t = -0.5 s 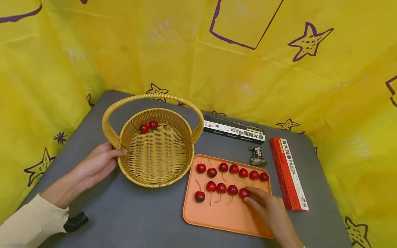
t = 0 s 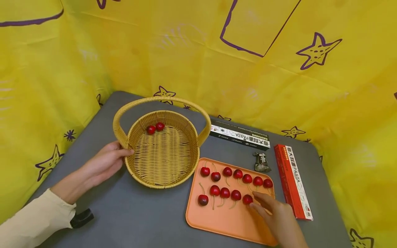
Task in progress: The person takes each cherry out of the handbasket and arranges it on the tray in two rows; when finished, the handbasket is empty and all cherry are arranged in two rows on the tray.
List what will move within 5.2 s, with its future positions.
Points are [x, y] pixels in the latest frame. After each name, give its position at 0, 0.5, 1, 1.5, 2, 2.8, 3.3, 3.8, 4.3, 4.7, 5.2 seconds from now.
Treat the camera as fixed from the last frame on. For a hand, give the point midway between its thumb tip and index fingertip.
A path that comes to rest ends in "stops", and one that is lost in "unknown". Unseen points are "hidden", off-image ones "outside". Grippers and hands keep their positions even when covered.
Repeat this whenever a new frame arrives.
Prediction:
red cherry: [151, 130] [151, 130] [151, 130] [151, 130] [150, 133] [146, 135] [172, 148] [245, 165] [263, 190] [261, 198] [259, 201]
right hand: [249, 200] [190, 157] [146, 122] [148, 125] [147, 130] [142, 134] [172, 149] [247, 167] [265, 193] [262, 201] [259, 204]

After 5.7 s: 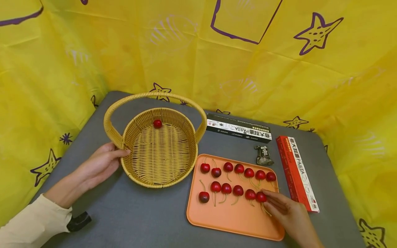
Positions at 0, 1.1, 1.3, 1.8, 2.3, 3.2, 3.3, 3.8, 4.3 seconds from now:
red cherry: [158, 123] [158, 123] [158, 123] [158, 127] [158, 131] [152, 137] [151, 135] [178, 160] hidden
right hand: [261, 200] [188, 154] [152, 139] [144, 124] [156, 130] [150, 139] [149, 139] [177, 160] unknown

